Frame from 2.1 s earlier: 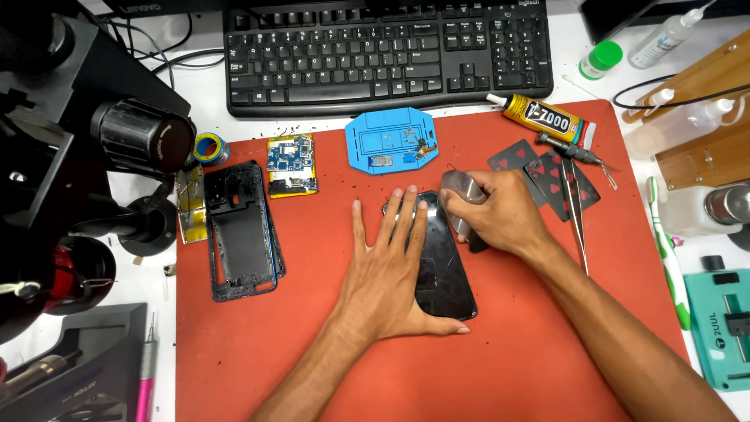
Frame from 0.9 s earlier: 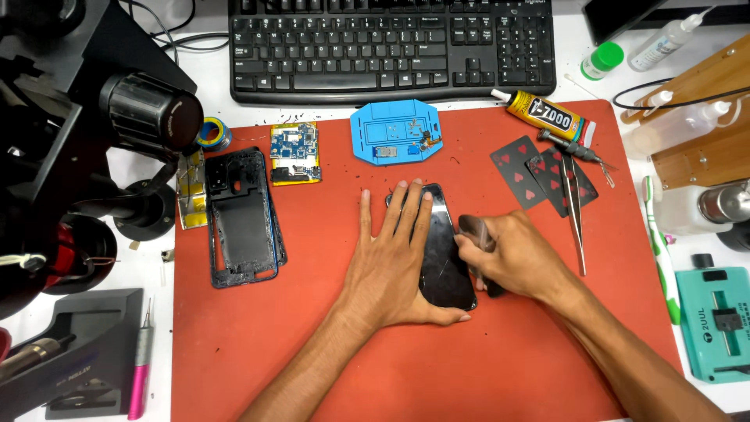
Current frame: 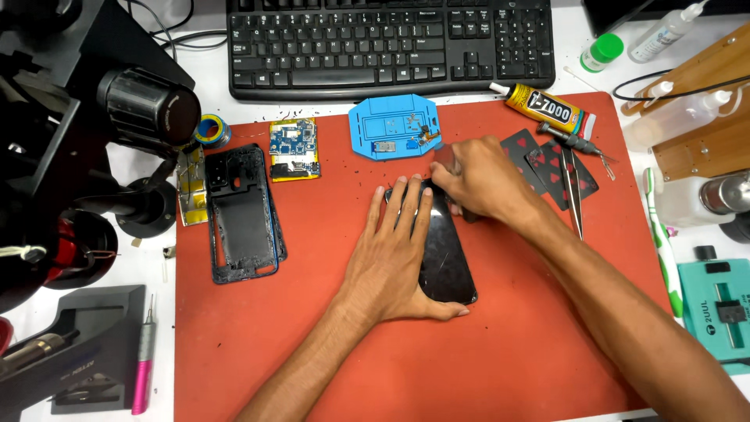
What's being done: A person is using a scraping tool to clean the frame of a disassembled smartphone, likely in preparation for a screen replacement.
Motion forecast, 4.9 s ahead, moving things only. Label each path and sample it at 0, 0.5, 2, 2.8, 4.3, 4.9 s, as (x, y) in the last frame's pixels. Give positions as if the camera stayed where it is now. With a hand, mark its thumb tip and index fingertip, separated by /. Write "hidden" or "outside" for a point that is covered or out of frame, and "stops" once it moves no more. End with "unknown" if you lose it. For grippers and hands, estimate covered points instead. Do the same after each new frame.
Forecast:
black smartphone with cracked screen: (431, 244) (431, 242) (433, 243) (433, 243) (415, 243) (408, 249)
thin metal scraping card: (451, 179) (492, 289) (496, 207) (466, 234) (508, 199) (512, 221)
left hand: (467, 314)/(430, 190) (468, 313)/(430, 188) (386, 197)/(382, 203) (426, 235)/(419, 250) (426, 287)/(450, 221) (439, 279)/(455, 228)
right hand: (434, 165)/(462, 196) (471, 278)/(497, 303) (471, 203)/(473, 211) (443, 241)/(448, 217) (500, 187)/(494, 182) (497, 204)/(503, 204)

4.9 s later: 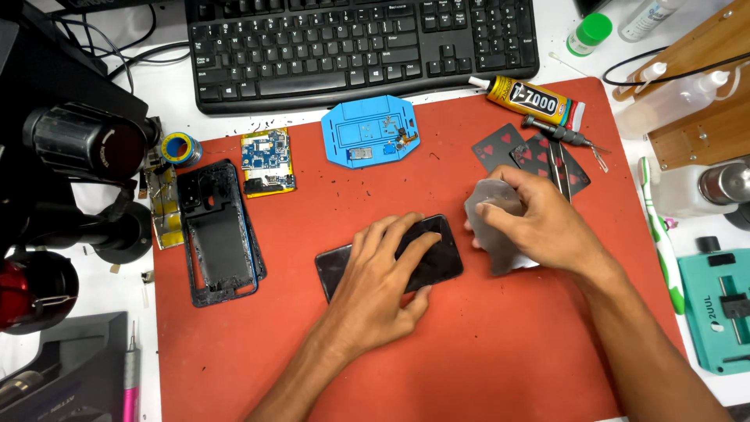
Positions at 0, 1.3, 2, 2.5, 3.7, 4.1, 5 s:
thin metal scraping card: (497, 226) (467, 230) stops
left hand: (423, 291)/(436, 238) (443, 280)/(431, 230) (442, 281)/(430, 233) (443, 280)/(431, 233) stops
right hand: (480, 209)/(486, 208) (442, 221)/(450, 226) (449, 218)/(461, 235) (447, 215)/(463, 233) (447, 219)/(465, 239) (446, 223)/(463, 243) (445, 212)/(466, 234)

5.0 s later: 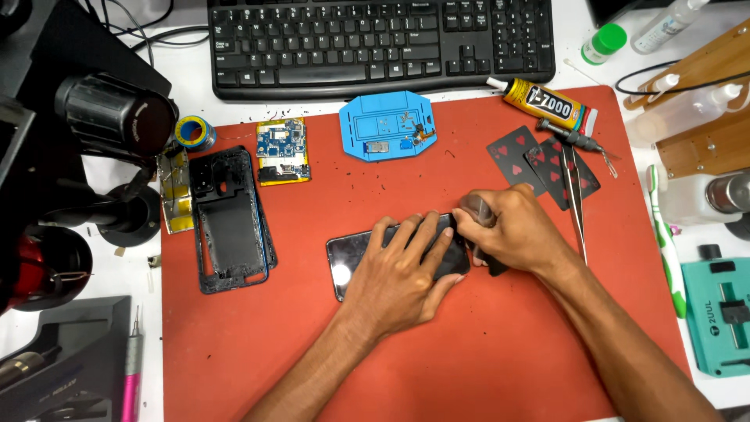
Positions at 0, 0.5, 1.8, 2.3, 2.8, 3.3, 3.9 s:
thin metal scraping card: (479, 226) (503, 224) (493, 221) (503, 212) (526, 190) (502, 226) (486, 229)
right hand: (459, 210)/(480, 233) (479, 215)/(482, 231) (461, 231)/(475, 218) (475, 219)/(483, 203) (490, 196)/(501, 179) (470, 212)/(470, 227) (464, 218)/(473, 233)

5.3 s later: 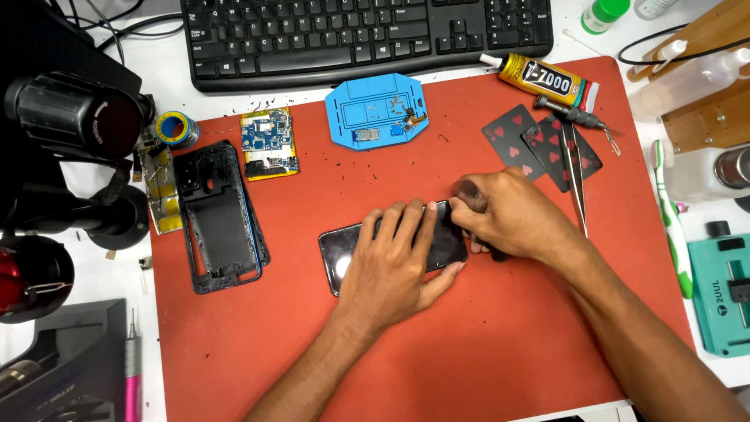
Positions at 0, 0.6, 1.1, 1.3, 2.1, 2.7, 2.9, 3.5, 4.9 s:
right hand: (452, 202)/(468, 220) (454, 219)/(476, 241) (453, 216)/(475, 240) (447, 200)/(466, 222) (448, 204)/(467, 222) (462, 208)/(475, 231) (457, 203)/(469, 227) (455, 214)/(474, 238) (452, 209)/(469, 227)

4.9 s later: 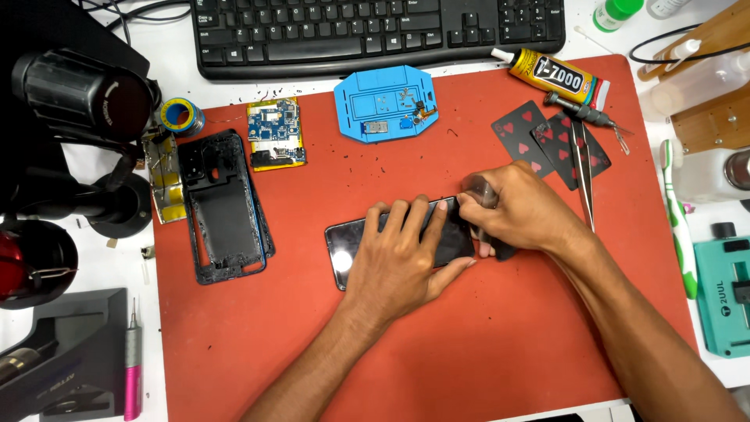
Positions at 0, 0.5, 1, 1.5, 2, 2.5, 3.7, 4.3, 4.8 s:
thin metal scraping card: (483, 209) (489, 235) (493, 238) (496, 254) (505, 257) (500, 258) (489, 238) (484, 217) (484, 209)
right hand: (460, 205)/(477, 223) (467, 231)/(487, 253) (467, 232)/(488, 257) (471, 253)/(491, 278) (480, 254)/(496, 283) (474, 250)/(493, 281) (467, 231)/(490, 257) (458, 207)/(480, 238) (462, 194)/(476, 226)

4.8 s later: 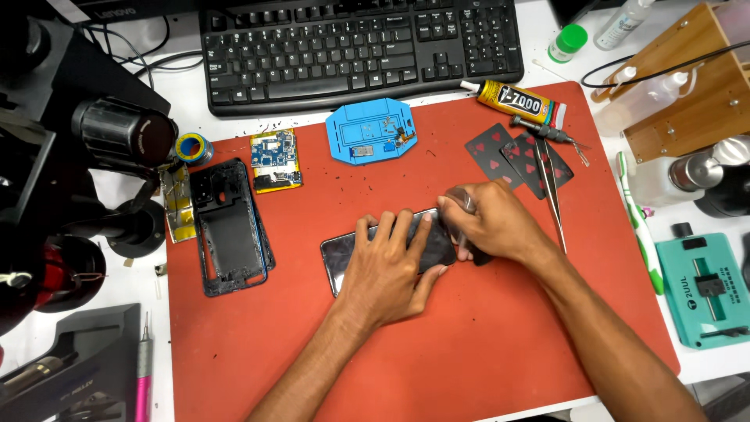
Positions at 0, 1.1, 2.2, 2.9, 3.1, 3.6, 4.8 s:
black smartphone with cracked screen: (389, 253) (389, 252) (389, 252) (389, 251) (390, 253) (399, 252) (415, 249)
thin metal scraping card: (461, 218) (466, 197) (469, 197) (464, 201) (476, 195) (476, 218) (449, 194)
left hand: (442, 267)/(428, 219) (443, 265)/(428, 219) (443, 266)/(427, 220) (443, 267)/(428, 217) (437, 273)/(432, 212) (437, 248)/(381, 198) (443, 328)/(407, 196)
right hand: (440, 205)/(454, 233) (444, 211)/(446, 185) (447, 211)/(448, 182) (446, 211)/(443, 188) (453, 205)/(451, 179) (456, 237)/(449, 214) (427, 182)/(438, 198)

